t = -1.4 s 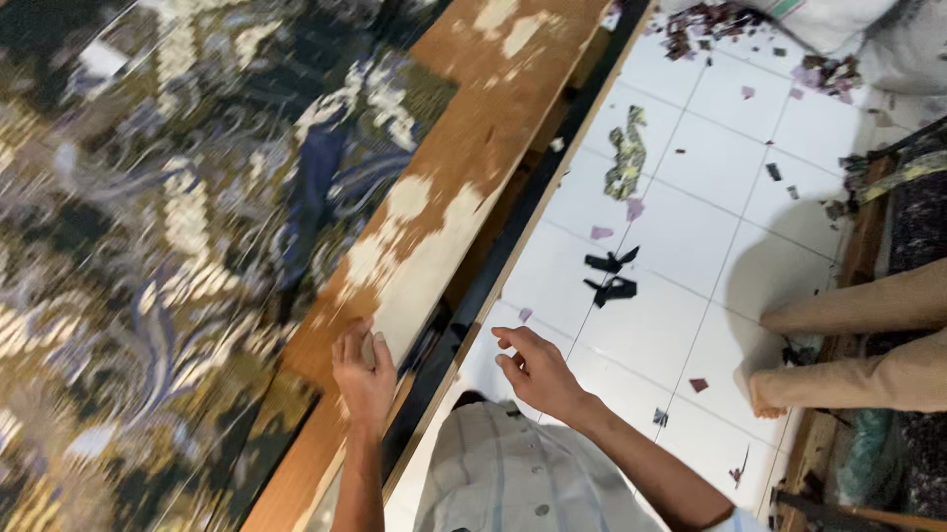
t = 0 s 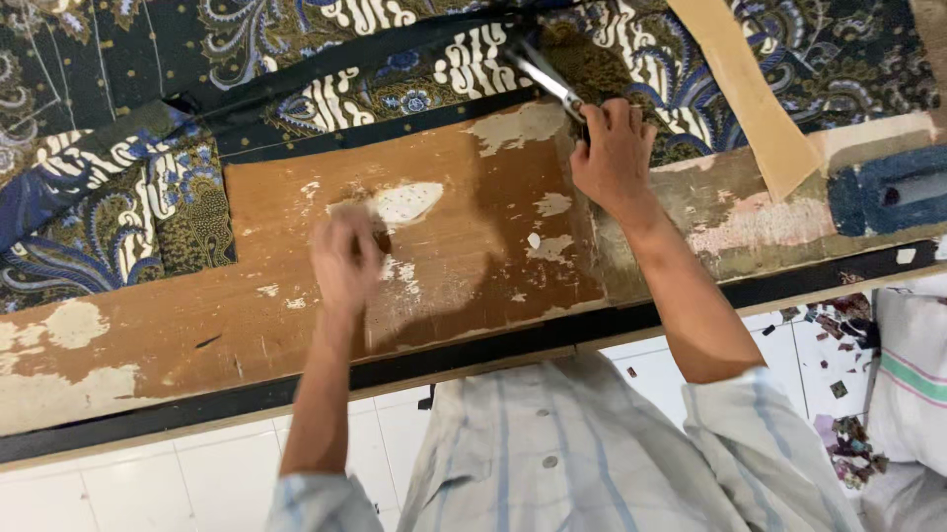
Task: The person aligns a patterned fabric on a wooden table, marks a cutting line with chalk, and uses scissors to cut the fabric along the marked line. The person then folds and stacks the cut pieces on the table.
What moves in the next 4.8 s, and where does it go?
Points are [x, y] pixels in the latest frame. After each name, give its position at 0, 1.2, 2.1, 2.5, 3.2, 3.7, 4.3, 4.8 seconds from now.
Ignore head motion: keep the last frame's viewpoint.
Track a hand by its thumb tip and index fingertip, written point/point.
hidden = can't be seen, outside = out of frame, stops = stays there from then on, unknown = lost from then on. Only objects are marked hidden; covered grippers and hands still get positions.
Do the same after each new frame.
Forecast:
black-handled scissors: [562, 92] [536, 232] stops
curved tan cardboard template: [744, 89] [739, 57] [161, 245] [167, 325] [167, 325] [167, 325] hidden hidden
patterned batik fabric: [429, 66] [466, 60] [470, 80] [485, 84] [463, 77] [503, 35] [579, 37] [613, 35]
left hand: [365, 225]/[366, 206] [390, 167]/[381, 164] [188, 288]/[149, 265] [132, 247]/[93, 242] [340, 180]/[340, 177] [534, 112]/[521, 75] [683, 120]/[672, 92] [660, 167]/[665, 154]
right hand: [577, 129]/[580, 95] [702, 66]/outside [658, 100]/[665, 106] [705, 157]/[711, 156] [623, 102]/[610, 92] outside [793, 28]/[800, 39] [795, 125]/[795, 117]

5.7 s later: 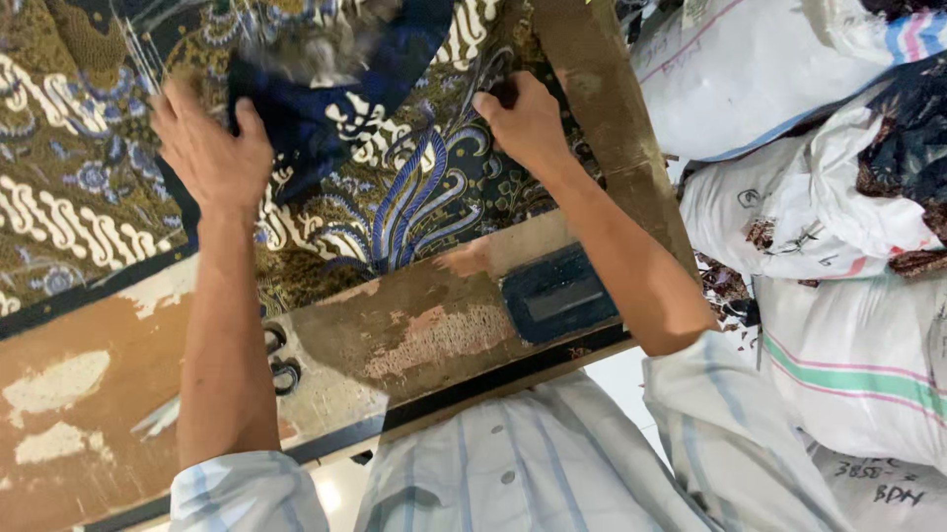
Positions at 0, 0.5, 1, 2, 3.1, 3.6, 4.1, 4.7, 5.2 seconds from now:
patterned batik fabric: [296, 140] [310, 163] [346, 178] [273, 145] [328, 192] [335, 191] [340, 178] [351, 179] [356, 207]
left hand: [247, 114]/[229, 93] [418, 255]/[402, 220] [312, 302]/[302, 283] [290, 275]/[275, 257] [258, 292]/[262, 277] [322, 291]/[315, 280] [295, 319]/[300, 307] [301, 265]/[313, 256] [261, 297]/[269, 299]
right hand: [478, 90]/[492, 79] [536, 114]/[547, 79] [574, 136]/[586, 117] [361, 16]/[352, 16] [566, 163]/[560, 159] [486, 167]/[479, 162] [416, 217]/[414, 214] [561, 193]/[546, 190] [600, 166]/[587, 169]

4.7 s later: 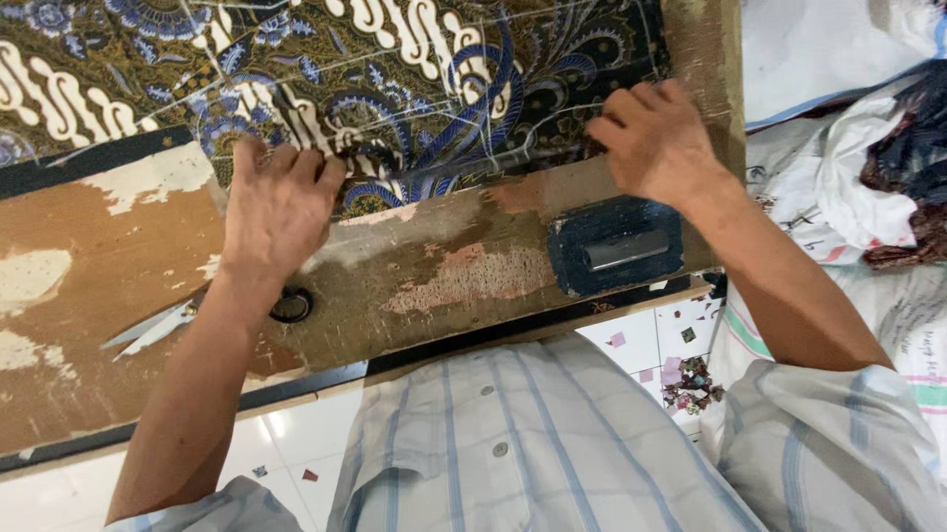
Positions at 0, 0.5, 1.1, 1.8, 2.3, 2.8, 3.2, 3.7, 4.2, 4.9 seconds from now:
patterned batik fabric: [385, 81] [385, 117] [398, 124] [407, 136] [410, 136] [420, 135] [410, 133] [413, 133] [414, 121] [390, 81]
left hand: [311, 177]/[326, 169] [257, 210]/[266, 213] [254, 217]/[263, 216] [243, 217]/[243, 213] [240, 242]/[249, 234] [382, 150]/[387, 144] [419, 220]/[411, 192] [396, 188]/[394, 188] [389, 202]/[387, 197] [386, 202]/[382, 192]
right hand: [615, 137]/[599, 131] [661, 113]/[646, 114] [670, 115]/[640, 110] [676, 119]/[656, 108] [675, 124]/[663, 118] [663, 84]/[658, 79] [529, 161]/[543, 159] [556, 151]/[551, 151] [585, 113]/[574, 113] [648, 128]/[638, 124]

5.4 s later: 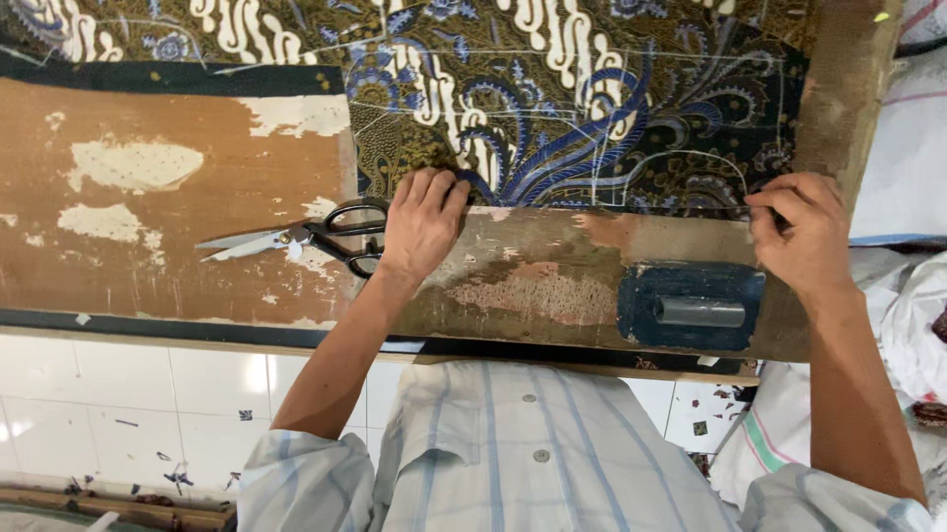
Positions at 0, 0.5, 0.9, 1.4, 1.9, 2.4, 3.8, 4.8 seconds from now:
patterned batik fabric: [488, 89] [507, 96] [512, 107] [525, 139] [522, 153] [519, 155] [530, 104] [525, 113]
left hand: [457, 198]/[460, 177] [361, 205]/[334, 159] [518, 203]/[511, 168] [365, 180]/[381, 176] [361, 193]/[368, 187] [366, 197]/[365, 191] [349, 195]/[351, 191] [520, 221]/[518, 193]
right hand: [760, 208]/[755, 208] [780, 205]/[773, 195] [835, 176]/[830, 171] [789, 211]/[781, 201] [785, 224]/[770, 213] [780, 228]/[773, 220] [766, 233]/[766, 224] [778, 205]/[778, 201]

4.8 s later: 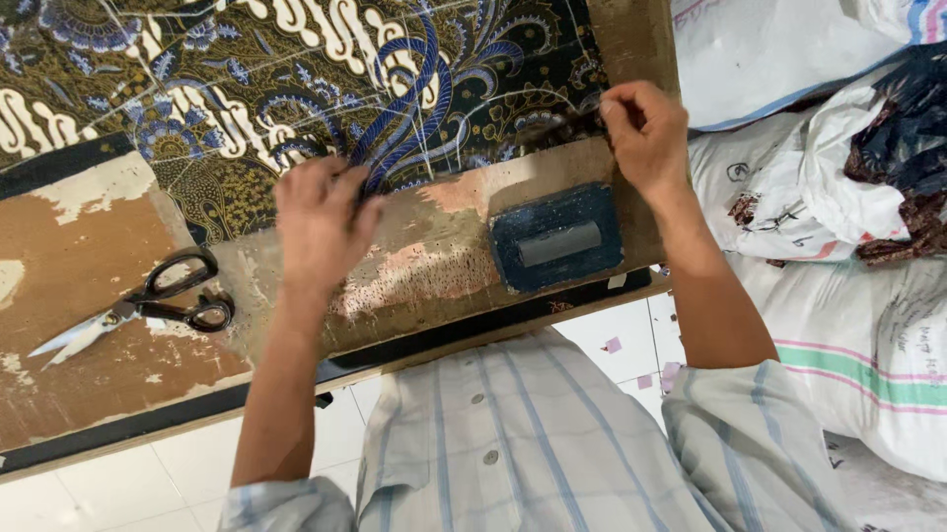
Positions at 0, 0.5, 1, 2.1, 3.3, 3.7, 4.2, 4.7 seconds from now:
patterned batik fabric: [326, 96] [338, 113] [356, 97] [369, 140] [366, 139] [368, 117] [386, 118] [390, 121]
left hand: [374, 204]/[359, 177] [388, 180]/[383, 174] [318, 202]/[321, 192] [201, 261]/[218, 237] [203, 256]/[212, 239] [187, 204]/[166, 192] [178, 184]/[172, 179] [180, 179]/[184, 175]
right hand: [606, 103]/[606, 99] [613, 93]/[606, 90] [598, 119]/[596, 114] [601, 129]/[597, 121] [596, 133]/[602, 120] [607, 117]/[613, 106] [615, 97]/[617, 90] [632, 65]/[626, 56]

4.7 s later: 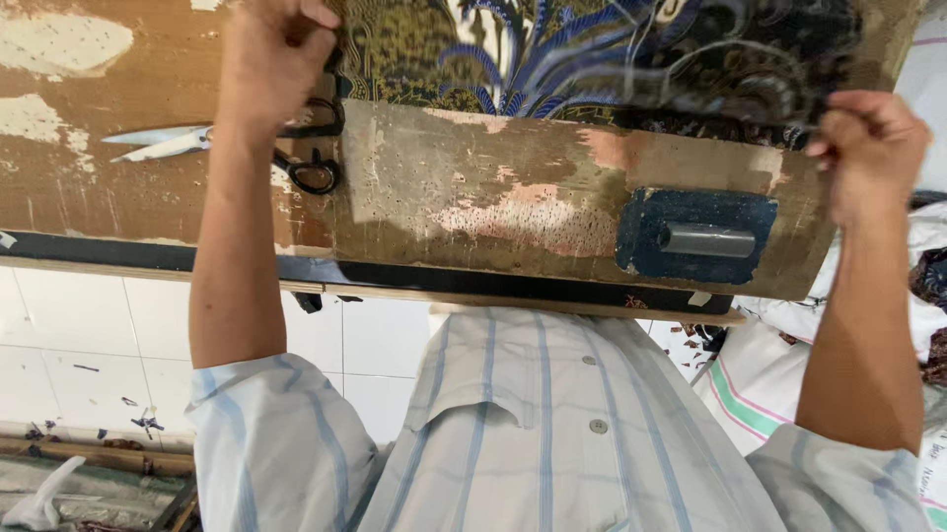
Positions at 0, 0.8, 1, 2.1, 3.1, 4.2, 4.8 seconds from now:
patterned batik fabric: [570, 59] [562, 71] [580, 76] [568, 88] [570, 65] [513, 13] outside
left hand: [324, 29]/[330, 27] [332, 73]/[361, 73] [334, 85]/[364, 90] [359, 79]/[369, 77] [357, 82]/[359, 64] [388, 108]/[394, 93] [372, 105]/[377, 86]
right hand: [833, 103]/[834, 92] [695, 66]/[696, 67] [467, 108]/[473, 101] [454, 109]/[463, 113] [500, 94]/[493, 80] [502, 137]/[490, 113] [712, 138]/[702, 126]

